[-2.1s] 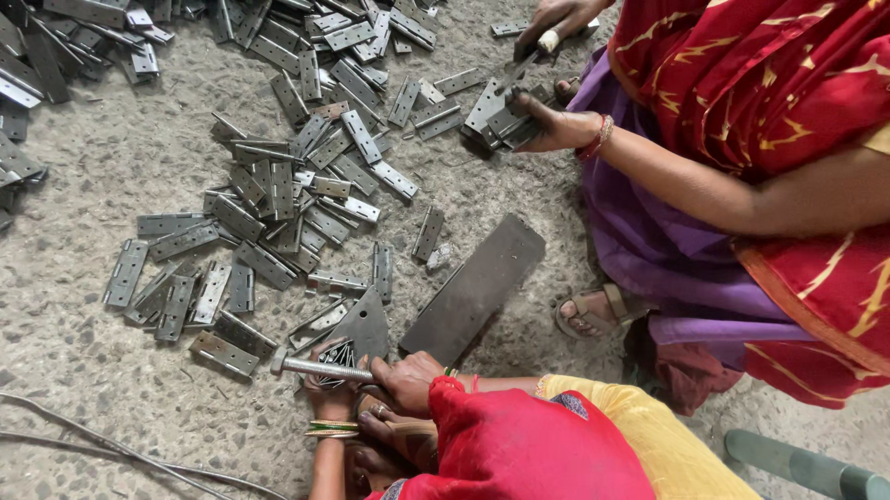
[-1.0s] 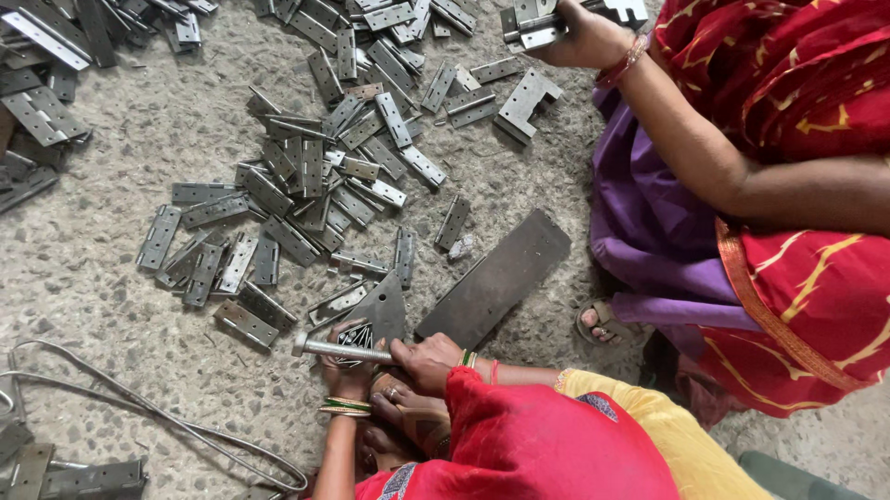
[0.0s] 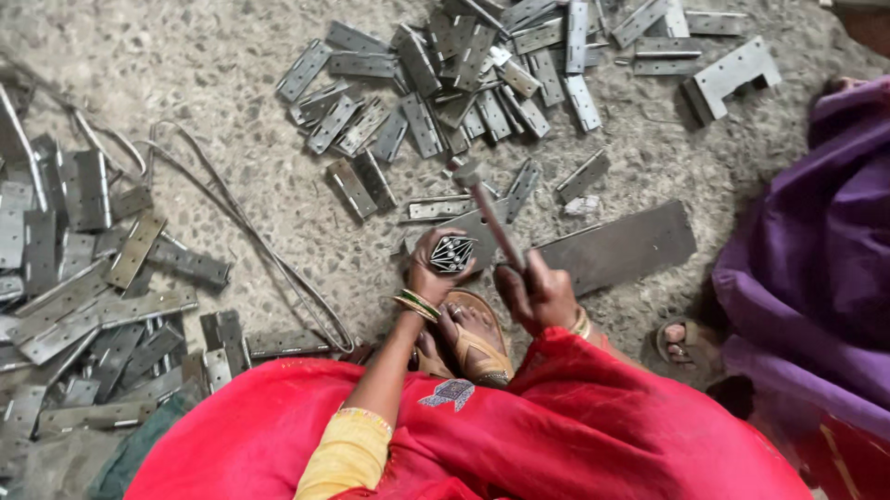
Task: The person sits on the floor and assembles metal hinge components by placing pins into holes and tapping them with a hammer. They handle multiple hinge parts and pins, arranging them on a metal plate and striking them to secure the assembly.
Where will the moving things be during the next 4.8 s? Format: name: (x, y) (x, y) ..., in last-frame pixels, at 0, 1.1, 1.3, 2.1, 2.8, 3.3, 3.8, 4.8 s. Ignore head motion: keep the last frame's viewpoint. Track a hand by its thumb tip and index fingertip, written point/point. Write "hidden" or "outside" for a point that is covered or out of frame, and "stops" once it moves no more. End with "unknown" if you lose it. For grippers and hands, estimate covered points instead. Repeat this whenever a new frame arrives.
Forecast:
large steel bolt used as a hammer: (491, 222) (526, 209) (571, 184) (621, 172) (616, 247) stops
bundle of nested steel hinges: (451, 254) (444, 261) (447, 258) (441, 238) (520, 259) (571, 283) hidden hidden
left hand: (470, 261)/(457, 237) (476, 269)/(457, 239) (476, 271)/(458, 235) (461, 253)/(449, 227) (544, 297)/(529, 228) (530, 285)/(534, 251) (490, 186)/(490, 172) (449, 194)/(435, 206)
right hand: (502, 271)/(518, 273) (513, 245)/(515, 257) (542, 211)/(548, 222) (529, 227)/(540, 212) (529, 302)/(535, 243) (558, 334)/(572, 295) (562, 347)/(577, 314) (611, 372)/(623, 351)

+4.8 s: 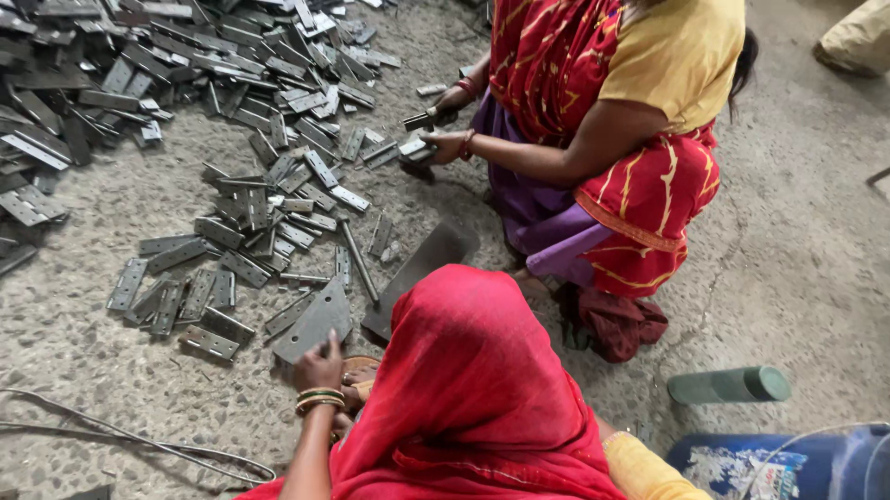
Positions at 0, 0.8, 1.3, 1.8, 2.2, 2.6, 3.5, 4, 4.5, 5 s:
long folded metal wire: (125, 437) (125, 437) (125, 437) (125, 437) (125, 437) (125, 437) (178, 395) (214, 367) (216, 322) (212, 291)
tapered steel plate with holes: (316, 325) (316, 325) (316, 325) (316, 325) (316, 325) (316, 325) (349, 319) (326, 329) stops
left hand: (328, 329)/(326, 347) (327, 351)/(324, 359) (327, 355)/(323, 369) (316, 365)/(318, 384) (296, 377)/(308, 405) (280, 363)/(292, 389) (275, 435)/(246, 465) (302, 389)/(297, 392) (313, 364)/(320, 357) (307, 386)/(313, 386)
right hand: (503, 375)/(504, 357) (731, 278)/(742, 271) outside outside (838, 258)/(797, 238) (469, 195)/(468, 189) (367, 348)/(364, 335) (324, 372)/(321, 367) (315, 351)/(308, 342) (352, 297)/(325, 294)

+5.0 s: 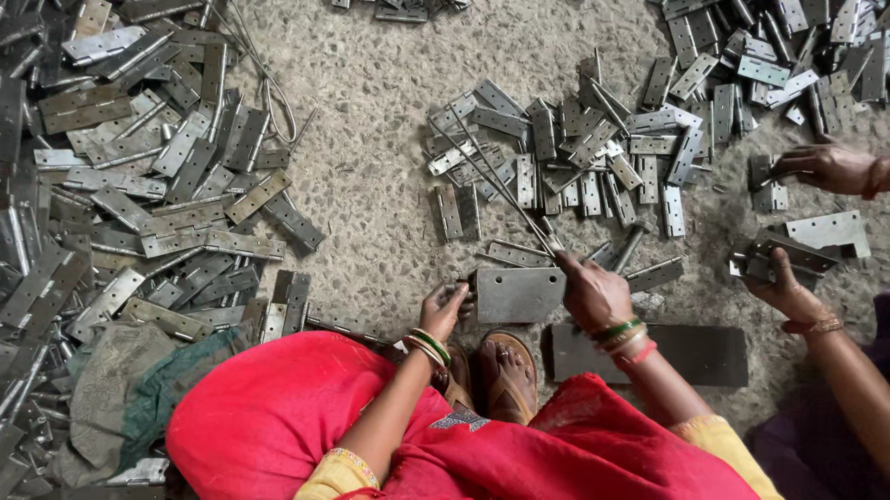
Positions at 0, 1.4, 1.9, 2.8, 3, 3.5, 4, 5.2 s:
long folded metal wire: (501, 187) (565, 185) (638, 182) (617, 246) (647, 234) (604, 217) (652, 213) (583, 207)
left hand: (462, 287)/(464, 290) (470, 294)/(468, 299) (476, 295)/(476, 301) (480, 291)/(479, 297) (479, 291)/(478, 296) (487, 289)/(486, 293) (502, 300)/(506, 306) (486, 295)/(489, 299)
right hand: (576, 281)/(558, 250) (603, 274)/(597, 252) (662, 254)/(669, 230) (630, 342)/(635, 318) (654, 333)/(657, 307) (611, 312)/(609, 281) (646, 321)/(649, 293) (597, 319)/(598, 287)

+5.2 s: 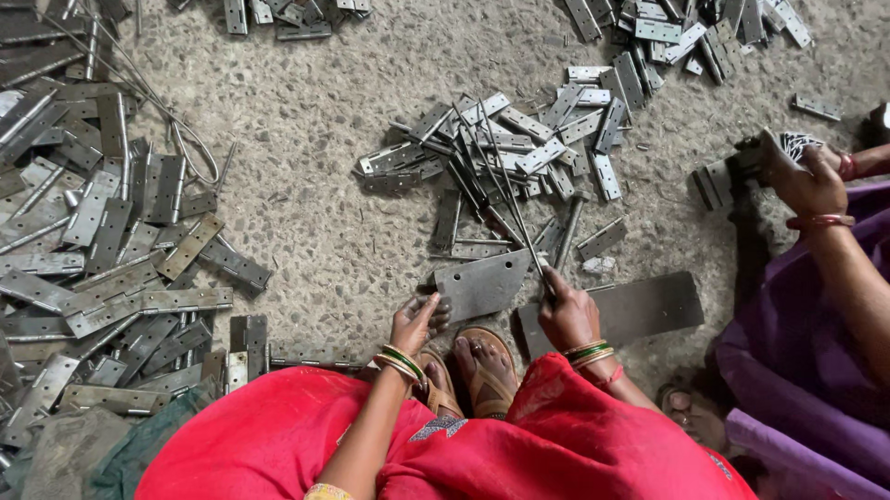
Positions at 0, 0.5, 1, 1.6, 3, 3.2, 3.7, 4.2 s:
long folded metal wire: (508, 197) (373, 261) (322, 257) (310, 234) stops
steel butt hinge: hidden hidden (550, 170) (480, 277) (466, 289) (466, 288) (431, 295) (431, 298)
left hand: (438, 299)/(442, 302) (407, 285)/(388, 278) (347, 288)/(333, 272) (404, 289)/(404, 286) (413, 295)/(414, 294) (418, 297)/(419, 296) (439, 305)/(439, 296) (437, 305)/(436, 296)
right hand: (547, 300)/(542, 269) (468, 305)/(477, 266) (555, 169)/(549, 156) (501, 288)/(482, 263) (484, 298)/(469, 279) (483, 301)/(472, 287) (446, 313)/(453, 297) (458, 319)/(457, 303)

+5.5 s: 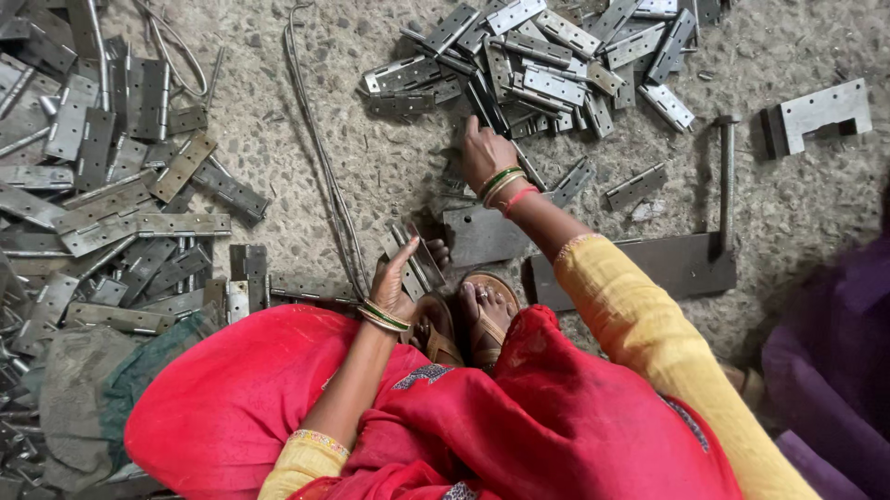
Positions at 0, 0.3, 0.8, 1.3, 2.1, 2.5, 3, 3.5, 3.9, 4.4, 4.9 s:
large steel bolt used as a hammer: (726, 185) (726, 185) (726, 185) (726, 185) (726, 185) (726, 185) (726, 185) (726, 185) (726, 185) (726, 185) (692, 171)
steel butt hinge: (414, 262) (411, 267) (405, 256) (406, 258) (416, 264) (416, 263) (418, 266) (420, 263) (437, 243) (458, 246) (461, 251)
dark steel butt hinge: (460, 160) (458, 151) (473, 215) (479, 240) (442, 248) (443, 254) (435, 257) (459, 253) (484, 203) stops
left hand: (415, 240)/(423, 236) (403, 247)/(419, 236) (414, 243)/(421, 234) (424, 247)/(419, 236) (438, 255)/(427, 241) (439, 258)/(430, 245) (436, 259)/(432, 254) (440, 259)/(429, 247) (450, 254)/(439, 219) (436, 258)/(465, 237) (435, 265)/(464, 240)
right hand: (460, 157)/(478, 131) (465, 152)/(481, 128) (498, 224)/(481, 200) (505, 226)/(496, 198) (452, 272)/(454, 236) (458, 268)/(458, 255) (449, 289)/(456, 267) (476, 260)/(472, 254) (511, 198)/(494, 189) (606, 187)/(629, 159) (685, 201)/(693, 213)

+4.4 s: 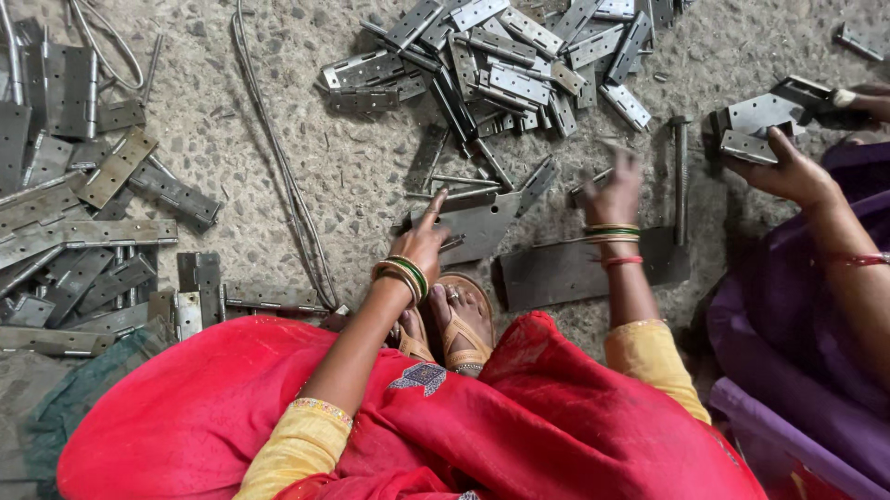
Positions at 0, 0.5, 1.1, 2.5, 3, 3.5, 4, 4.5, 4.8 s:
large steel bolt used as a hammer: (680, 181) (664, 163) (499, 190) (517, 193) (485, 245) (492, 253) (549, 180) (543, 169) (543, 169)
steel butt hinge: (439, 242) (443, 247) (446, 245) (453, 247) (436, 251) (419, 255) (401, 260) (379, 292) (382, 282)
dark steel butt hinge: (469, 199) (468, 200) (470, 204) (473, 213) (465, 226) (466, 229) (461, 215) stops
left hand: (418, 255)/(446, 232) (417, 262)/(445, 235) (421, 257)/(447, 233) (439, 247)/(443, 218) (432, 254)/(444, 222) (430, 263)/(442, 255) (420, 254)/(400, 250) (390, 275)/(388, 268) (395, 266)/(395, 262)
right hand: (583, 180)/(605, 151) (657, 192)/(664, 204) (520, 254)/(529, 259) (532, 253)/(544, 263) (635, 182)/(643, 176) (765, 126)/(747, 117) (556, 220)/(577, 221) (482, 217)/(472, 191) (477, 221)/(461, 187)

